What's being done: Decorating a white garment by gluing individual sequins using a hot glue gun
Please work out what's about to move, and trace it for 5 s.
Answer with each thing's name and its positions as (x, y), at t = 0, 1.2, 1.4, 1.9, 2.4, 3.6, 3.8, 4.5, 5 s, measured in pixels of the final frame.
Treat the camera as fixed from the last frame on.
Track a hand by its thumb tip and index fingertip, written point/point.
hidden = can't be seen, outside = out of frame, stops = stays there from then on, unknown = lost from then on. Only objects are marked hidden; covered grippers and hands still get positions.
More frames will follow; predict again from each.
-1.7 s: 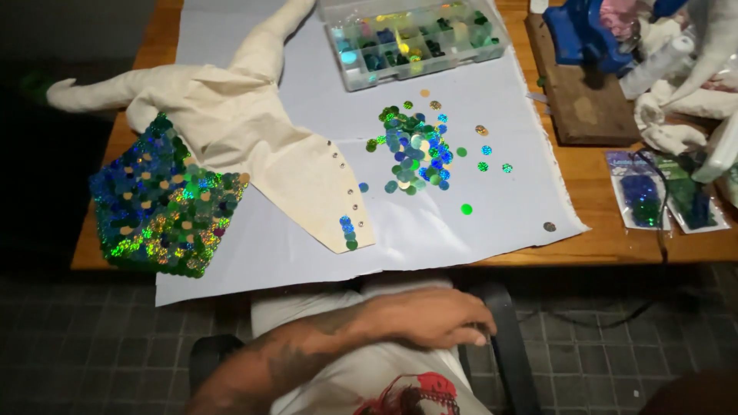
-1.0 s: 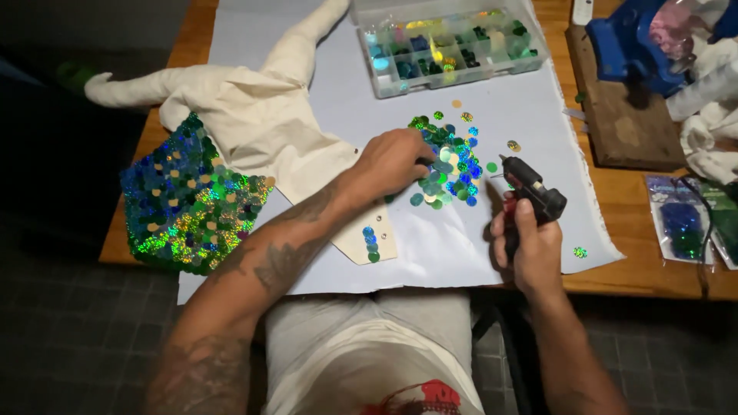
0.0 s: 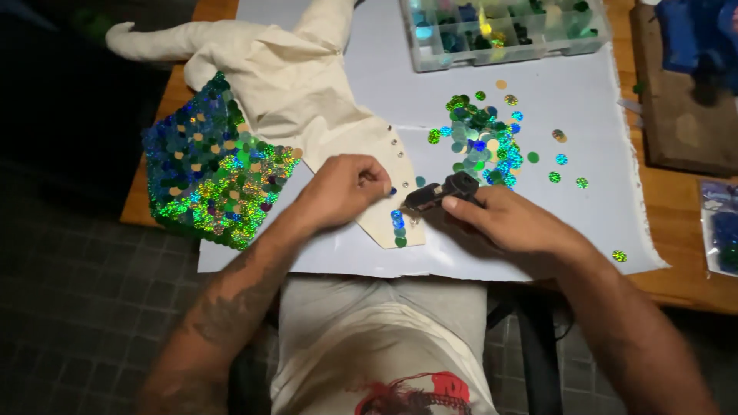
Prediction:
black hot glue gun: (444, 193) (427, 190) (423, 189) (444, 187) (465, 190) (523, 189) stops
dark blue sequin: (392, 191) (389, 209) (388, 208) (393, 212) (395, 211) hidden hidden hidden hidden
left hand: (388, 193)/(386, 190) (383, 206)/(383, 205) (383, 206)/(384, 206) (384, 207)/(385, 208) (390, 206)/(388, 207) (414, 186)/(416, 176) (415, 186)/(416, 179) (407, 187)/(418, 188) (454, 192)/(457, 182)
right hand: (443, 202)/(467, 236) (426, 197)/(456, 229) (429, 196)/(458, 228) (446, 194)/(469, 232) (465, 193)/(466, 244) (536, 201)/(495, 209) (534, 201)/(493, 208) (530, 199)/(490, 207) (537, 198)/(494, 205)

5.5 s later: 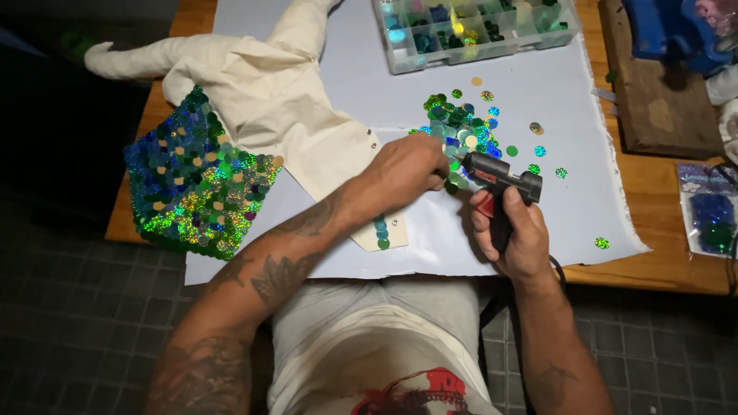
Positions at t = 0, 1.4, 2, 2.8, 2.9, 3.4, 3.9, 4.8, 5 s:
black hot glue gun: (502, 178) (406, 178) (418, 176) (458, 176) (460, 175) (464, 176) stops
left hand: (441, 184)/(442, 178) (360, 200)/(366, 193) (365, 201)/(369, 198) (370, 202)/(368, 197) (369, 202)/(367, 198) (367, 198)/(368, 194) (351, 219)/(375, 215) (342, 220)/(374, 212) (342, 221)/(373, 213)
right hand: (513, 189)/(473, 198) (400, 186)/(425, 216) (416, 186)/(441, 220) (466, 182)/(448, 213) (468, 182)/(449, 213) (472, 182)/(450, 209) stops

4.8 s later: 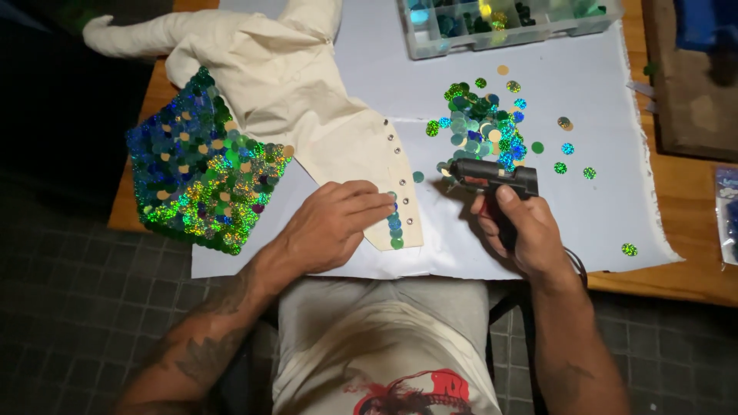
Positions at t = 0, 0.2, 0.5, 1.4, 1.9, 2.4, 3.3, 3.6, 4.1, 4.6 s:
black hot glue gun: (495, 178) (495, 178) (495, 177) (514, 174) (510, 175) (448, 174) (423, 171) (445, 167) (472, 171) (480, 173)
teal sequin: (417, 176) (417, 176) (417, 176) (421, 178) hidden hidden (382, 187) (387, 190) stops
left hand: (359, 217)/(394, 209) (359, 218)/(392, 211) (360, 225)/(394, 212) (413, 176)/(415, 174) (459, 269)/(445, 225) (441, 262)/(439, 257) (374, 182)/(379, 180) (377, 184)/(381, 186) (382, 184)/(380, 184) (384, 187)/(376, 186)
right hand: (503, 186)/(475, 209) (503, 186)/(474, 208) (505, 186)/(475, 209) (525, 182)/(486, 200) (519, 182)/(485, 202) (448, 185)/(468, 222) (419, 177)/(447, 210) (439, 174)/(460, 215) (475, 175)/(466, 214) (487, 176)/(470, 210)

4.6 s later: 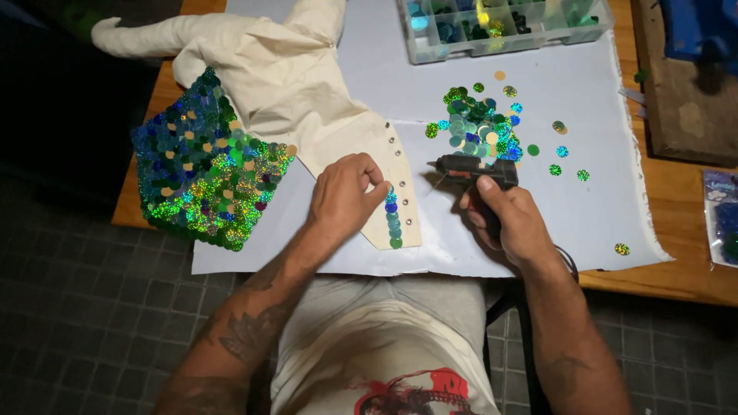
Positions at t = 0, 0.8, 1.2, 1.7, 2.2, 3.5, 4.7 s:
black hot glue gun: (476, 172) (480, 171) (480, 172) (480, 171) (486, 171) (441, 184) (431, 142)
teal sequin: (390, 188) (388, 188) (388, 188) (388, 188) (388, 188) (313, 202) (377, 210)
left hand: (383, 186)/(376, 184) (363, 200)/(380, 200) (366, 207)/(391, 200) (366, 213)/(393, 198) (366, 209)/(395, 198) (293, 207)/(284, 206) (147, 281)/(158, 271)
right hand: (483, 175)/(466, 208) (488, 177)/(464, 204) (488, 179)/(464, 206) (489, 179)/(465, 206) (492, 177)/(465, 202) (404, 207)/(421, 207) (411, 173)/(405, 178)

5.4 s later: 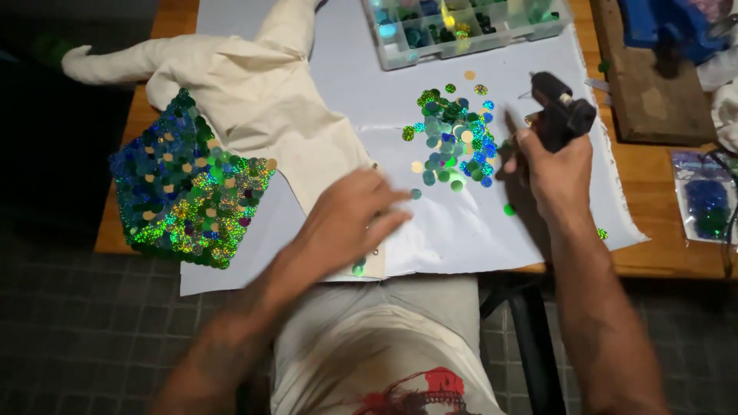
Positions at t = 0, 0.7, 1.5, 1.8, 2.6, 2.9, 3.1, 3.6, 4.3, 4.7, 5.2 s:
black hot glue gun: (560, 110) (569, 119) (547, 123) (430, 180) (389, 189) (389, 189) (399, 182) (424, 174) (448, 173) stops
gold sequin: hidden hidden (434, 148) (367, 184) (351, 209) (351, 209) (354, 208) stops
left hand: (412, 217)/(410, 200) (475, 134)/(472, 131) (432, 143)/(439, 143) (363, 188)/(364, 182) (345, 209)/(347, 206) (344, 208)/(348, 205) (347, 208)/(351, 205) (354, 207)/(354, 203) (327, 204)/(342, 200) (328, 219)/(334, 238) (334, 224)/(343, 240)
right hand: (519, 134)/(527, 124) (529, 133)/(533, 128) (508, 142)/(510, 139) (429, 189)/(439, 223) (386, 195)/(421, 224) (387, 195)/(420, 224) (393, 188)/(422, 223) (421, 171)/(428, 223) (456, 181)/(432, 204) stops

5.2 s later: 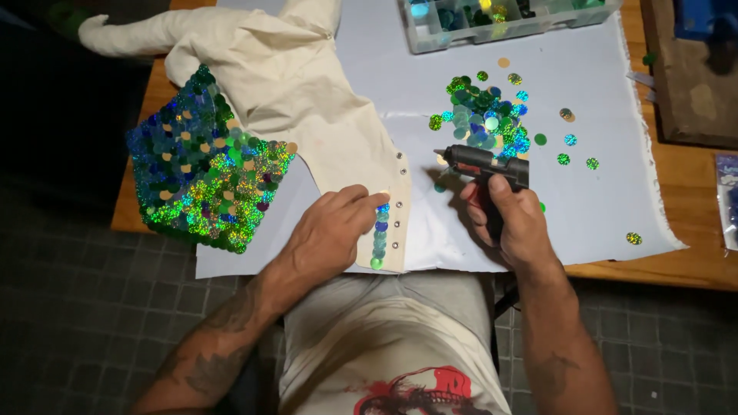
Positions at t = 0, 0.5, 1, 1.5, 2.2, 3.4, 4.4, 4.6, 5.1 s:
black hot glue gun: (487, 166) (488, 165) (491, 163) (517, 160) (545, 159) (482, 172) (463, 114) (487, 116) (427, 167)
dark green sequin: hidden hidden hidden hidden hidden (393, 152) (361, 177) (365, 181) (379, 186)
teal sequin: (439, 187) (439, 187) (439, 187) (439, 187) hidden (410, 170) (445, 175) (452, 176) hidden
left hand: (359, 212)/(367, 229) (347, 207)/(357, 224) (353, 213)/(361, 229) (365, 193)/(383, 190) (439, 193)/(441, 178) (388, 155)/(388, 147) (354, 177)/(358, 172) (357, 181)/(360, 176) (367, 186)/(373, 183)
right hand: (496, 175)/(464, 196) (498, 174)/(465, 195) (501, 174)/(468, 193) (526, 166)/(483, 181) (554, 167)/(504, 175) (487, 168)/(470, 214) (446, 155)/(459, 138) (479, 142)/(495, 126) (426, 173)/(456, 204)

